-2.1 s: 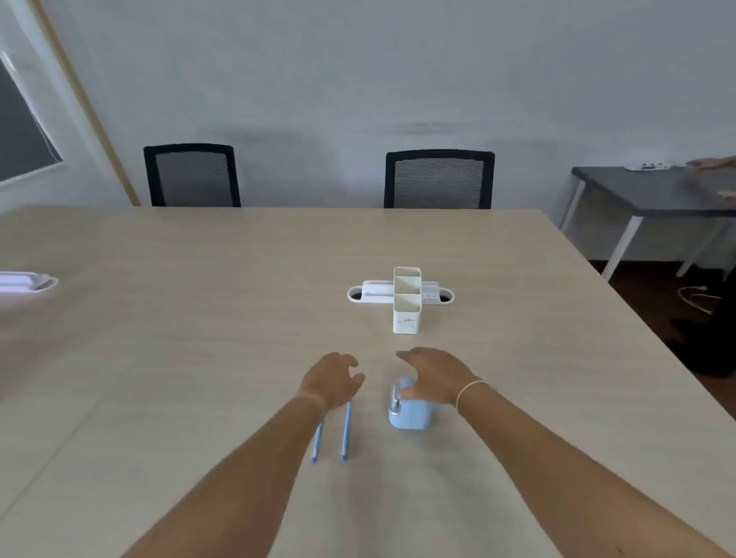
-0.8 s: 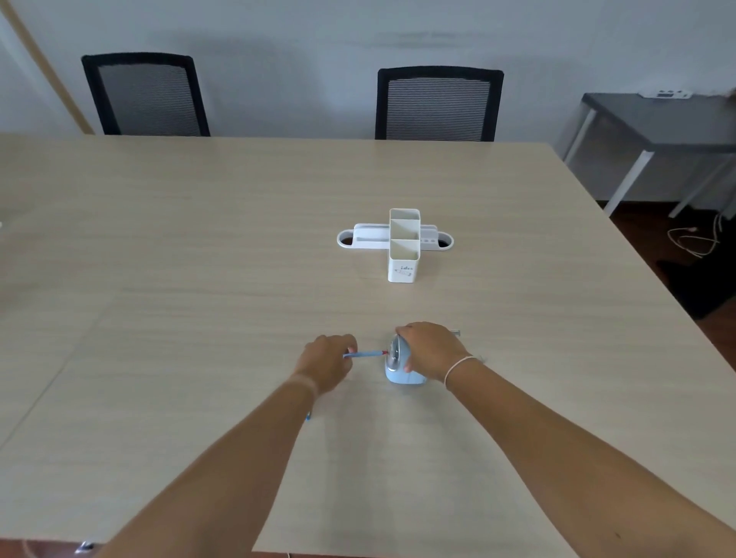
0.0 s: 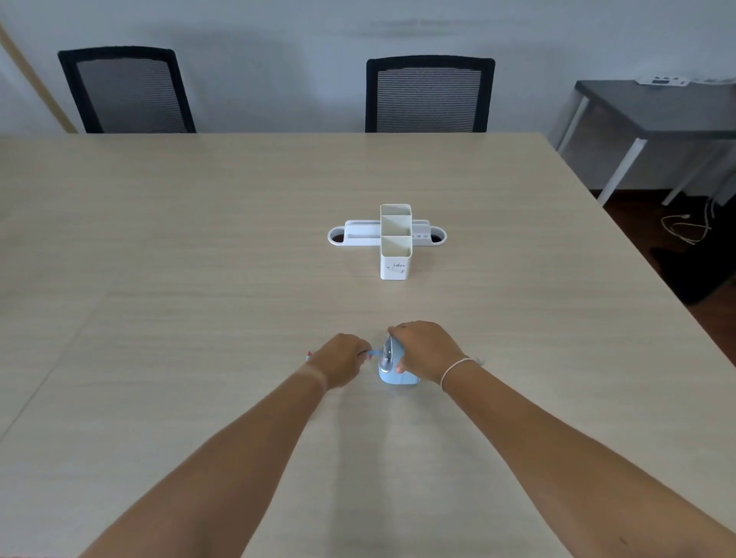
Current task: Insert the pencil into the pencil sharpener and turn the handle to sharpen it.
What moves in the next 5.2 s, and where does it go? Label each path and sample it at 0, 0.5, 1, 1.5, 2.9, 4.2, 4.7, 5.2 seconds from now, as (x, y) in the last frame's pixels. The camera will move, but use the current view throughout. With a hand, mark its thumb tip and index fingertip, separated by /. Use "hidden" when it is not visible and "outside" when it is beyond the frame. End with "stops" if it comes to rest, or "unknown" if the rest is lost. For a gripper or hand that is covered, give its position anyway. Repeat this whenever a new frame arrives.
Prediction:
light blue hand-crank pencil sharpener: (398, 361) (399, 361) (406, 358) (418, 358) stops
left hand: (359, 349)/(362, 359) (366, 348)/(372, 356) (397, 339)/(405, 305) (414, 376)/(408, 339) stops
right hand: (399, 365)/(397, 341) (399, 366)/(398, 344) (460, 325)/(446, 310) (444, 361)/(438, 363) (445, 357)/(441, 365) (443, 336)/(440, 344) (454, 346)/(445, 348) (445, 376)/(441, 383)

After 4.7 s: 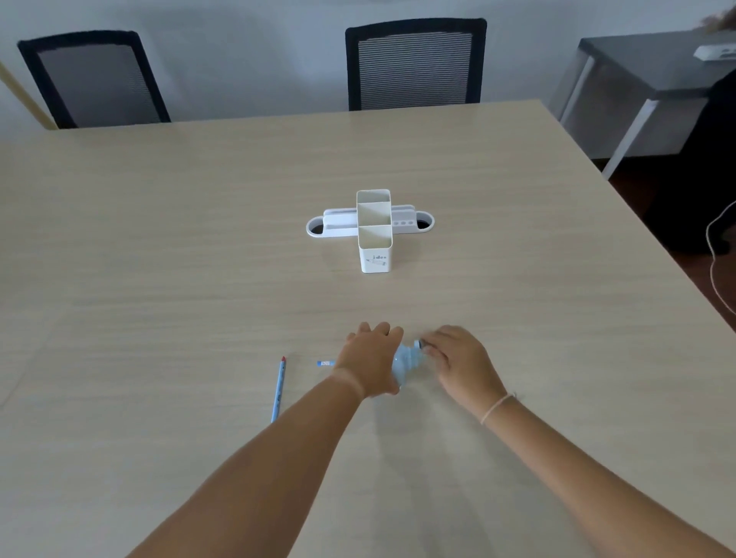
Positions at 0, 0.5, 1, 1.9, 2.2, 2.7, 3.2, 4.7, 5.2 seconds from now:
right hand: (434, 348)/(424, 350) (428, 378)/(424, 386) (426, 334)/(420, 340) (427, 366)/(422, 373) (436, 370)/(429, 375) (430, 384)/(429, 394) (426, 353)/(422, 361) (435, 394)/(433, 403) (429, 373)/(424, 382)

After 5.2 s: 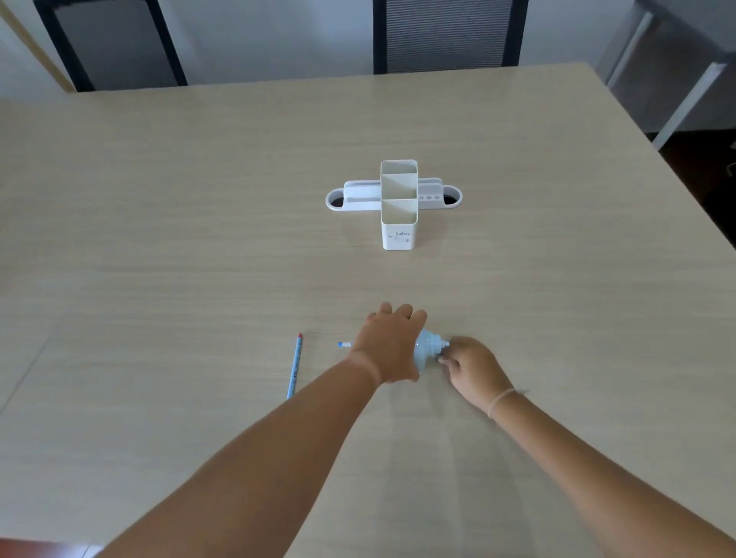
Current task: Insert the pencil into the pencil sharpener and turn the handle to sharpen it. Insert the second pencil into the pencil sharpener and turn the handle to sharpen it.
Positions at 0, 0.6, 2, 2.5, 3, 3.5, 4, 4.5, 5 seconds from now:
blue pencil with red tip: (345, 344) (345, 344) (345, 344) (345, 344) (354, 349) (307, 342) (322, 314) (336, 312) (339, 366)
light blue hand-crank pencil sharpener: (420, 349) (420, 348) (411, 348) (391, 357) stops
left hand: (415, 369)/(415, 325) (415, 369)/(416, 323) (419, 373)/(427, 303) (357, 359)/(363, 326) (350, 338)/(358, 341) (295, 333)/(300, 332) (311, 325)/(316, 322) (335, 328)/(337, 324) (335, 373)/(344, 377)
right hand: (451, 358)/(445, 366) (449, 337)/(442, 344) (450, 319)/(443, 304) (387, 355)/(381, 320) (391, 358)/(389, 333) (392, 357)/(389, 343) (391, 357)/(388, 352) (389, 355)/(388, 347) (393, 352)/(391, 341)

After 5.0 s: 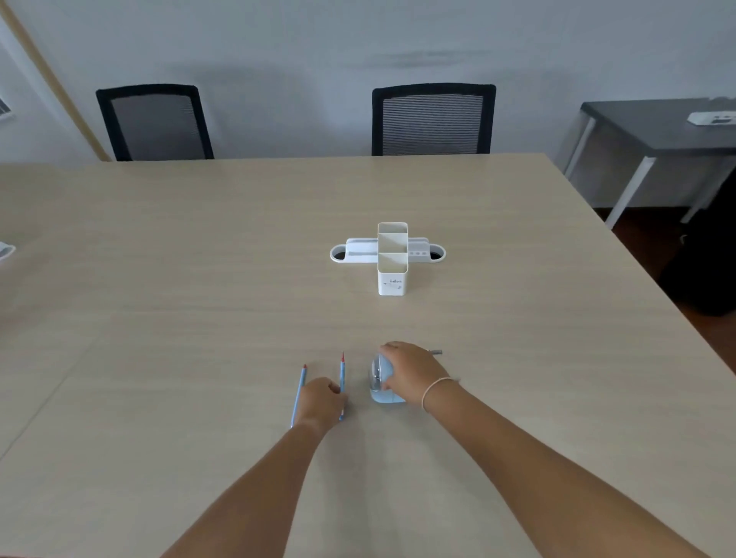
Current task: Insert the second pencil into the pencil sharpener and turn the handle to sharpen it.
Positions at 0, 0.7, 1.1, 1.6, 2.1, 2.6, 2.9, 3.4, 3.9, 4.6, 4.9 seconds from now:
blue pencil with red tip: (342, 385) (355, 398) stops
blue pencil with red tip: (298, 396) (303, 379) (306, 387) (336, 377) (344, 374) (354, 371) (362, 369) (355, 370) (360, 369) (350, 367) (346, 367)
light blue hand-crank pencil sharpener: (388, 380) (387, 379) (388, 379) (387, 379) (386, 379) (387, 379) (388, 378) (387, 379) (388, 379) (399, 375) (403, 373)
left hand: (336, 398)/(344, 401) (303, 384)/(297, 379) (292, 398)/(293, 395) (322, 374)/(331, 372) (329, 369)/(339, 370) (345, 370)/(352, 373) (353, 369)/(360, 377) (344, 369)/(348, 373) (346, 365)/(349, 374) (396, 382)/(408, 338) (410, 401)/(407, 347)
right hand: (387, 376)/(386, 366) (385, 379)/(385, 356) (384, 380)/(384, 354) (386, 379)/(385, 359) (384, 380)/(385, 359) (384, 379)/(384, 358) (383, 378)/(385, 361) (383, 377)/(383, 354) (380, 379)/(385, 362) (449, 349)/(439, 333) (438, 361)/(427, 348)

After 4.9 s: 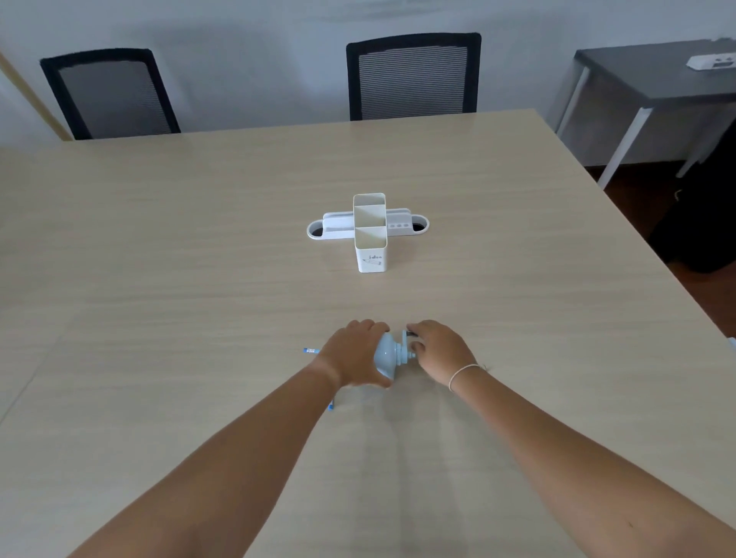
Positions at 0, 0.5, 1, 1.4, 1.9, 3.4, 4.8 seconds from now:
left hand: (390, 384)/(387, 327) (393, 375)/(378, 335) (392, 377)/(380, 341) stops
right hand: (419, 340)/(408, 326) (425, 387)/(423, 392) (416, 329)/(412, 337) (426, 356)/(419, 361) (427, 383)/(424, 389) (419, 326)/(410, 328) (426, 353)/(417, 356)

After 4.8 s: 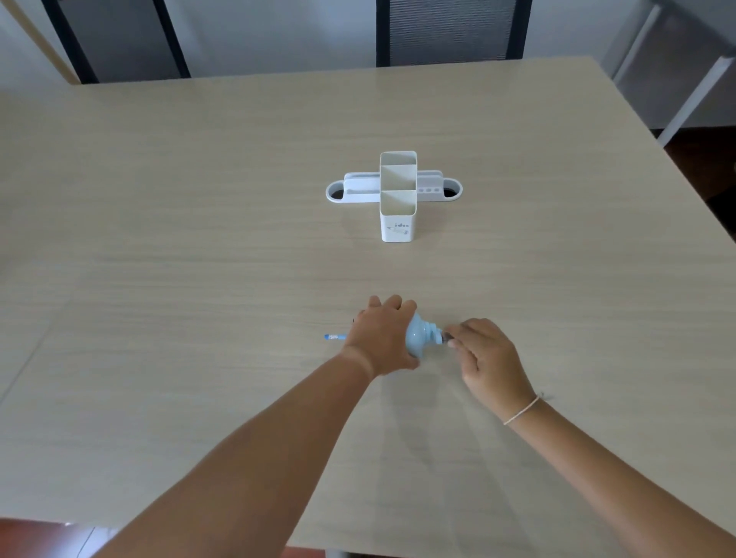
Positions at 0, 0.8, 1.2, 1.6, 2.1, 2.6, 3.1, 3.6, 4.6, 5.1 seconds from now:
right hand: (458, 338)/(448, 340) (457, 322)/(443, 325) (446, 348)/(442, 362) (455, 309)/(442, 311) (454, 371)/(455, 383) (449, 304)/(440, 307) (455, 367)/(454, 377) (445, 350)/(444, 360) (449, 306)/(437, 307) (454, 324)/(442, 327)

